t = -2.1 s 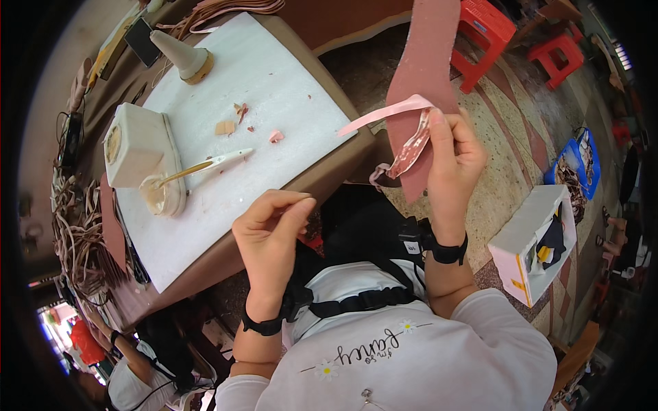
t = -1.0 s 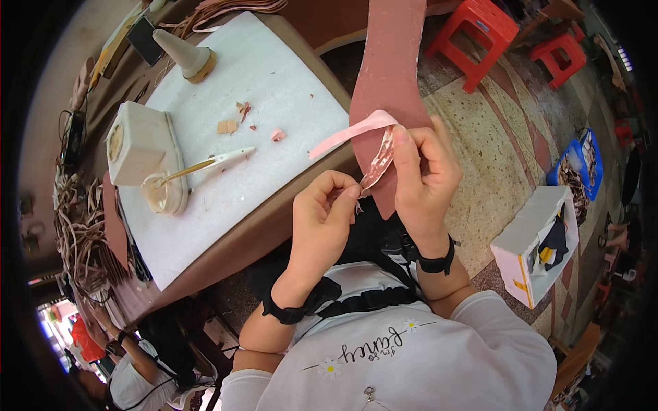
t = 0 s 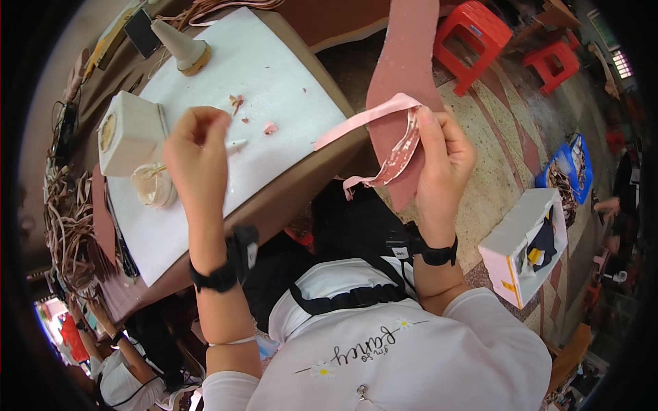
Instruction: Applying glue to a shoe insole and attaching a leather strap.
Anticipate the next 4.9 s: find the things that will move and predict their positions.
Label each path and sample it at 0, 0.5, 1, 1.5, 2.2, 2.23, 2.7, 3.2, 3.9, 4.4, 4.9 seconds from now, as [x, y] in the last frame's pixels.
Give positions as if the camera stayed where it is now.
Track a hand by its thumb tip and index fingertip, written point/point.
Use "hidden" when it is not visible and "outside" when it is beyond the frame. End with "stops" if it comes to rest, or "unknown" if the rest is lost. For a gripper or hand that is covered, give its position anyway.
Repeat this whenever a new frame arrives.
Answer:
reddish-brown shoe insole: [403, 77] [399, 80] [397, 84] [389, 84] [380, 93] [380, 93] [375, 95] [371, 96] [369, 97] [369, 101] [380, 95]
pink leather strap: [408, 142] [406, 139] [398, 150] [389, 152] [379, 158] [379, 158] [377, 161] [374, 161] [373, 160] [369, 163] [392, 149]
left hand: [223, 115]/[222, 116] [363, 191]/[367, 187] [349, 218]/[360, 196] [343, 205]/[346, 202] [340, 199]/[343, 193] [341, 201]/[344, 192] [353, 221]/[367, 201] [351, 218]/[357, 205] [333, 204]/[333, 200] [330, 207]/[330, 207] [352, 202]/[349, 203]
right hand: [421, 115]/[414, 135] [420, 115]/[409, 136] [415, 122]/[403, 142] [404, 125]/[397, 144] [390, 134]/[388, 150] [389, 135]/[388, 150] [387, 134]/[386, 150] [382, 138]/[382, 152] [382, 141]/[381, 155] [381, 154]/[377, 165] [373, 158]/[375, 167]

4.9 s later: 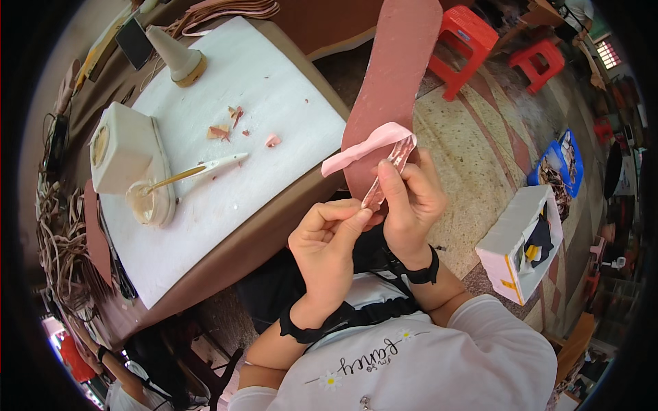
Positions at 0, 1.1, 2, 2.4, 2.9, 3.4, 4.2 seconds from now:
reddish-brown shoe insole: [385, 103] [395, 100] [373, 107] [357, 115] [347, 115] [361, 118] [351, 121]
pink leather strap: [399, 156] [404, 145] [389, 152] [377, 157] [368, 156] [383, 158] [379, 162]
left hand: [361, 212]/[359, 214] [299, 208]/[298, 218] [357, 204]/[362, 193] [352, 198]/[354, 195] [355, 191]/[352, 194] [347, 204]/[353, 206] [350, 216]/[359, 219]
right hand: [380, 167]/[382, 176] [392, 156]/[395, 170] [375, 162]/[380, 173] [364, 172]/[372, 183] [359, 172]/[365, 180] [367, 170]/[372, 181] [368, 176]/[374, 190]

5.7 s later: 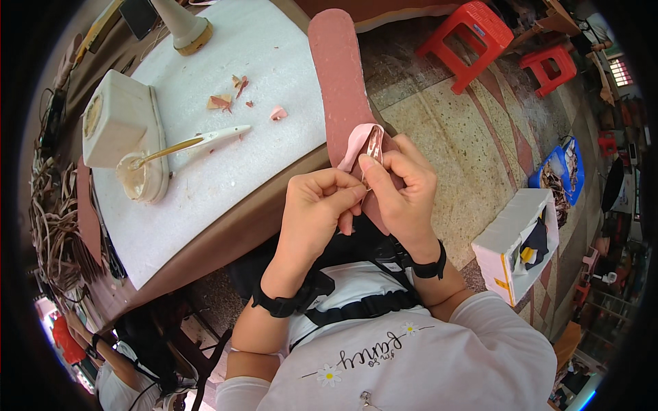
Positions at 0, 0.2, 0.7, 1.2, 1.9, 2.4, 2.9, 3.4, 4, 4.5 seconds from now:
reddish-brown shoe insole: [349, 111] [356, 107] [409, 91] [403, 94] [381, 94] [365, 99] [413, 97] [427, 119] [421, 112] [413, 109]
pink leather strap: [374, 147] [382, 144] [428, 132] [424, 131] [408, 132] [386, 140] [409, 170] [407, 205] [401, 193] [395, 189]
left hand: [361, 188]/[365, 196] [362, 188]/[365, 198] [344, 186]/[347, 193] [212, 92]/[209, 67] [371, 195]/[362, 184] [344, 201]/[340, 176] [335, 217]/[346, 198] [341, 269]/[350, 258] [316, 266]/[327, 259] [313, 266]/[320, 272]
right hand: [368, 161]/[373, 171] [371, 158]/[377, 171] [418, 138]/[416, 157] [412, 137]/[411, 156] [393, 141]/[395, 161] [370, 151]/[378, 163] [415, 141]/[419, 159] [429, 163]/[431, 178] [430, 147]/[429, 166] [423, 147]/[421, 166]

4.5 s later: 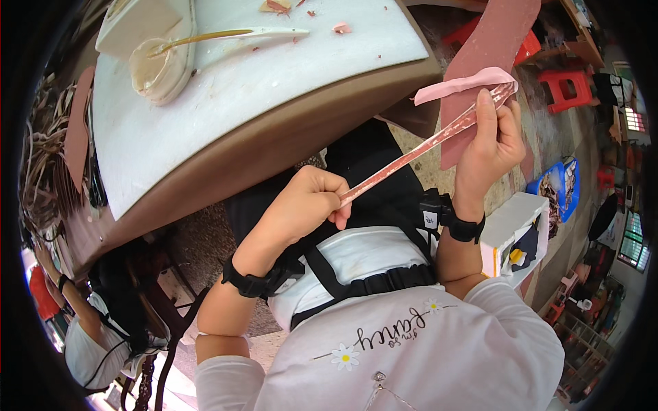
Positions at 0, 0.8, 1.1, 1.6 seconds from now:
reddish-brown shoe insole: [479, 60] [489, 60] [486, 55] [514, 57]
pink leather strap: [452, 128] [462, 126] [461, 121] [506, 106]
left hand: [339, 206]/[348, 214] [334, 210]/[341, 220] [319, 201]/[330, 189] [377, 177]/[375, 160]
right hand: [483, 95]/[477, 114] [496, 92]/[486, 112] [494, 84]/[488, 102] [517, 88]/[508, 103]

